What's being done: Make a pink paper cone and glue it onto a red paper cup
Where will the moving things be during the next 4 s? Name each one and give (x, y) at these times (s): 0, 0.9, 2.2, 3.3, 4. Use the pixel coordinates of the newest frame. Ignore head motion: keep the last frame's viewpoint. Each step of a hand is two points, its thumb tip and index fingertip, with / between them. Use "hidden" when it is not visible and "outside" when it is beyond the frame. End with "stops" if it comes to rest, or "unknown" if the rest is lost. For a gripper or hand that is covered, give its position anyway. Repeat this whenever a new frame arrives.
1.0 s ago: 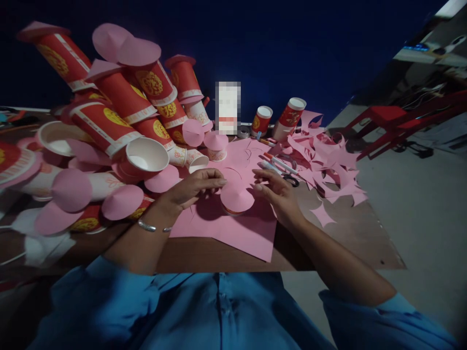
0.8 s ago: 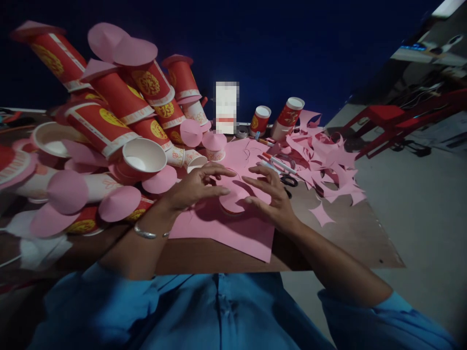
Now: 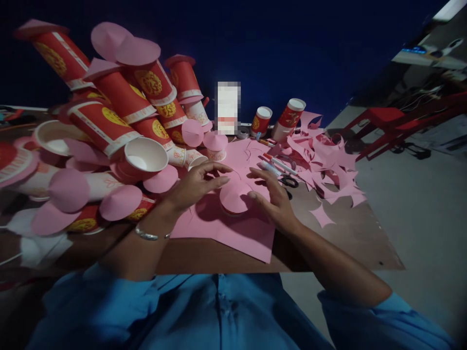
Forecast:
left hand: (232, 181)/(233, 174) (238, 179)/(232, 180) (233, 196)/(227, 184) (233, 203)/(226, 189) (223, 219)/(231, 185)
right hand: (247, 193)/(247, 170) (249, 185)/(242, 173) (234, 208)/(232, 181) (232, 209)/(230, 182) (254, 186)/(247, 179)

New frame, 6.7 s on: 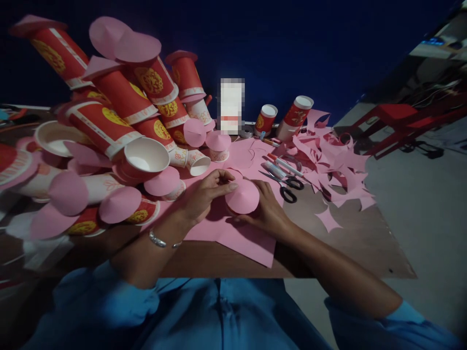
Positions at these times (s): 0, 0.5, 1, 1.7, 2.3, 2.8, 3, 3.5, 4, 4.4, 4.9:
left hand: (238, 185)/(232, 178) (239, 185)/(232, 179) (240, 186)/(232, 180) (237, 182)/(230, 182) (237, 181)/(228, 186) (234, 180)/(228, 184) (234, 178)/(236, 174) (235, 183)/(241, 183) (233, 181)/(241, 181) (233, 181)/(240, 176) (236, 181)/(234, 174)
right hand: (232, 219)/(240, 179) (263, 184)/(262, 196) (251, 199)/(260, 205) (253, 193)/(261, 205) (253, 184)/(258, 201) (254, 188)/(254, 178) (245, 202)/(243, 179) (242, 204)/(239, 182) (244, 203)/(241, 180) (245, 203)/(242, 178) (244, 204)/(240, 183)

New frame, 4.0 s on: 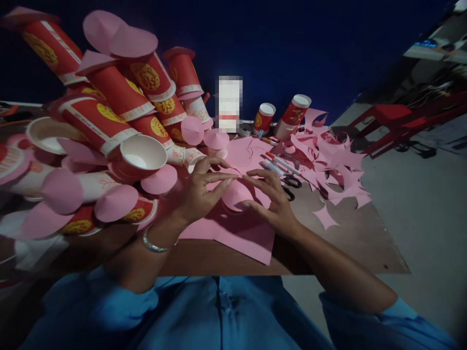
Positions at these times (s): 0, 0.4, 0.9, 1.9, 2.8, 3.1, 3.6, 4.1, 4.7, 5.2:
left hand: (232, 179)/(239, 178) (231, 179)/(238, 174) (234, 178)/(232, 171) (234, 178)/(233, 172) (233, 194)/(236, 171) (233, 197)/(236, 173) (237, 205)/(240, 174) (236, 201)/(239, 173) (235, 200)/(239, 175) (235, 185)/(238, 173)
right hand: (242, 201)/(239, 177) (243, 201)/(240, 176) (242, 201)/(238, 180) (247, 196)/(241, 176) (244, 202)/(239, 178) (241, 203)/(236, 181) (244, 201)/(237, 180) (244, 207)/(248, 169) (235, 220)/(243, 174) (249, 204)/(252, 169)

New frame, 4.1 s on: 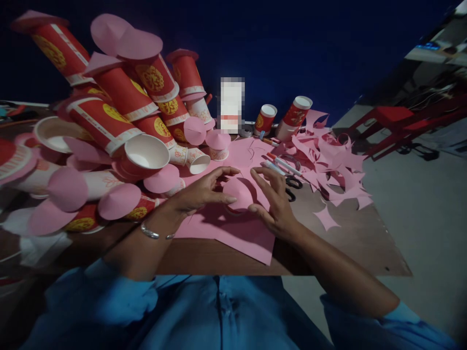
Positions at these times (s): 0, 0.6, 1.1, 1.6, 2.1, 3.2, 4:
left hand: (237, 201)/(240, 173) (237, 200)/(240, 175) (236, 185)/(239, 173) (237, 179)/(237, 174) (238, 175)/(238, 174) (249, 215)/(253, 168) (253, 216)/(252, 167)
right hand: (246, 207)/(250, 170) (236, 219)/(245, 175) (250, 204)/(254, 169) (243, 203)/(241, 177) (243, 203)/(240, 178) (255, 212)/(241, 179) (236, 213)/(238, 183)

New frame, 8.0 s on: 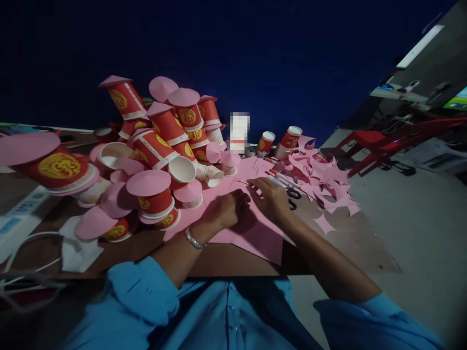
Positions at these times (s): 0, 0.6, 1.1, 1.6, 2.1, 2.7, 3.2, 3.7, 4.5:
pink paper sheet with curved cutouts: (257, 220) (257, 220) (257, 220) (257, 220) (257, 220) (257, 220) (257, 220) (269, 208) (286, 168)
black-handled scissors: (291, 195) (291, 195) (291, 195) (291, 195) (291, 195) (291, 195) (285, 185) (289, 190) hidden
left hand: (247, 206)/(249, 202) (243, 199)/(247, 200) (237, 196)/(240, 192) (246, 210)/(242, 204) (248, 213)/(246, 203) (246, 213)/(243, 208) (245, 216)/(242, 208) (246, 213)/(245, 208) (249, 200)/(248, 200)
right hand: (248, 187)/(243, 184) (274, 181)/(275, 172) (275, 180)/(277, 172) (276, 180)/(277, 171) (285, 180)/(280, 170) (275, 184)/(270, 180) (287, 194)/(281, 195) (289, 202)/(285, 200) unknown

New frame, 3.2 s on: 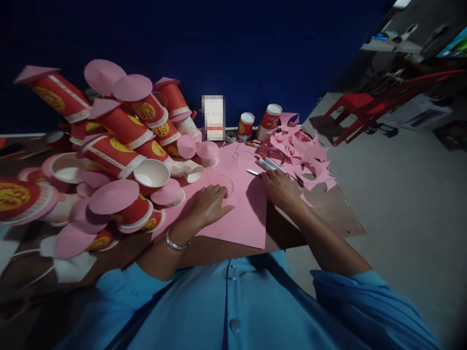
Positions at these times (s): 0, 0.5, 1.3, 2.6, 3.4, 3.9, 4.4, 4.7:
pink paper sheet with curved cutouts: (245, 200) (242, 203) (239, 173) (233, 202) (240, 200) (249, 195) (249, 200) (245, 199)
black-handled scissors: (260, 176) (264, 180) hidden hidden hidden (259, 218) (262, 223) (266, 203)
left hand: (229, 206)/(225, 199) (228, 204)/(227, 199) (225, 197)/(225, 197) (212, 202)/(205, 205) unknown

